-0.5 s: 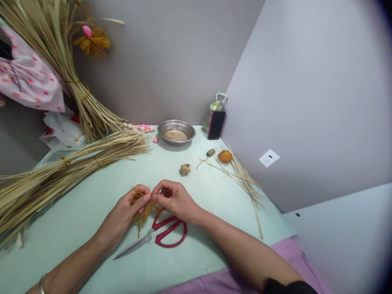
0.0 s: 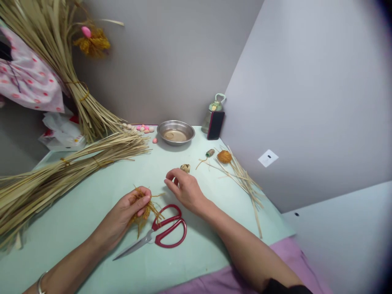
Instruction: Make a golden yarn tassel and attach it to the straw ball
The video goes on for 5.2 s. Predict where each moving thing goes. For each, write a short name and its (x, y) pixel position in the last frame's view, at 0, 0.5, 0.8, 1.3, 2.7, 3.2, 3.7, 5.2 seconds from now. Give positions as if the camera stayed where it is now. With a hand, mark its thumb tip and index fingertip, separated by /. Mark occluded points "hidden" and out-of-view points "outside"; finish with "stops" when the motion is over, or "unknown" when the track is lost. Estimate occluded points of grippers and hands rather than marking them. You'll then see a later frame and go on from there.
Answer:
right hand: (167, 180)/(166, 182) (154, 191)/(160, 201) (152, 196)/(158, 204) (151, 199)/(155, 199) (151, 197)/(156, 199) (151, 200)/(157, 196) (151, 200)/(156, 194) (150, 200)/(155, 200)

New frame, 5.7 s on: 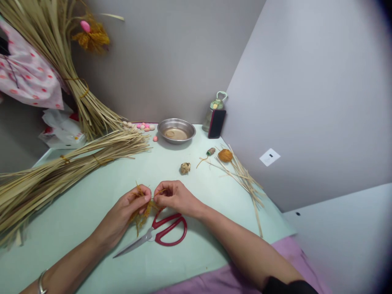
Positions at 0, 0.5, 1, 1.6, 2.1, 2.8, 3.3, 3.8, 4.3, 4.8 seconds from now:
right hand: (154, 202)/(155, 199) (154, 199)/(155, 198) (153, 200)/(157, 201) (150, 193)/(155, 196) (164, 174)/(164, 178) (153, 190)/(157, 199) (151, 194)/(154, 197) (150, 200)/(154, 200) (154, 201)/(155, 200) (152, 193)/(160, 203)

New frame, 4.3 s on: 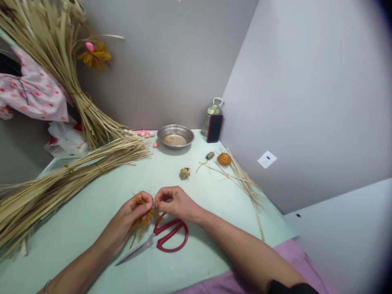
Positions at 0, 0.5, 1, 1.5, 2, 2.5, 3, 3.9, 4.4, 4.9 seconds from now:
golden yarn tassel: (144, 217) (144, 218) (144, 217) (145, 217) (145, 215) (143, 210) (146, 215) (150, 202) (147, 205) (144, 205)
left hand: (154, 201)/(151, 207) (154, 202)/(151, 207) (154, 199)/(151, 206) (154, 200)/(152, 205) (152, 197)/(150, 204) (150, 194)/(147, 204) (155, 199)/(155, 205) (134, 188)/(129, 182) (158, 205)/(158, 203) (152, 198)/(152, 203)
right hand: (155, 207)/(155, 206) (152, 199)/(161, 209) (152, 203)/(155, 204) (152, 204)/(156, 204) (155, 206)/(157, 205) (156, 203)/(157, 202) (156, 192)/(159, 197) (154, 196)/(158, 198) (154, 197)/(156, 199) (155, 197)/(154, 198)

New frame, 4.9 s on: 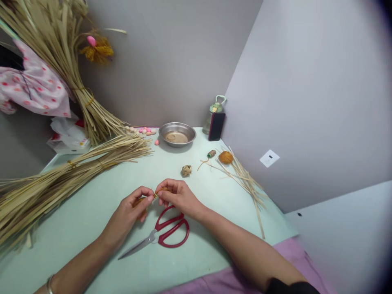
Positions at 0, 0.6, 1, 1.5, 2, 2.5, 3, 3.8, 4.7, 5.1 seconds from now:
golden yarn tassel: (146, 201) (144, 207) (145, 206) (145, 208) (143, 204) (143, 205) (143, 206) (144, 211) (143, 206) (147, 209)
right hand: (157, 194)/(156, 195) (157, 189)/(161, 188) (156, 191)/(164, 203) (155, 196)/(158, 198) (158, 205)/(157, 203) (157, 207)/(156, 204) (158, 208)/(155, 205) (157, 203)/(157, 202) (163, 183)/(165, 187) (153, 196)/(167, 206)

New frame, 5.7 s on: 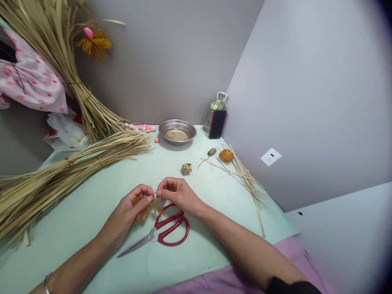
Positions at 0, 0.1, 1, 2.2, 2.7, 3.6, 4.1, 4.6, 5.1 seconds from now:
right hand: (155, 193)/(159, 194) (157, 194)/(159, 194) (157, 197)/(159, 196) (154, 198)/(155, 200) (157, 197)/(158, 199) (153, 200)/(155, 206) (156, 201)/(156, 205) (159, 194)/(159, 193) (157, 188)/(159, 200)

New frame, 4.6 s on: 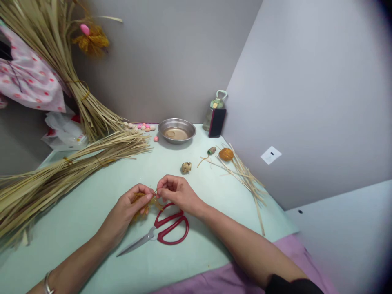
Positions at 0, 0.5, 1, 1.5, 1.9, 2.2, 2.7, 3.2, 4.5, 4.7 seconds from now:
left hand: (152, 192)/(150, 197) (154, 194)/(151, 197) (154, 193)/(152, 194) (155, 194)/(154, 197) (155, 194)/(153, 200) (154, 193)/(151, 200) (152, 194)/(149, 199) (153, 192)/(151, 198) (152, 191)/(153, 188) (152, 191)/(152, 193)

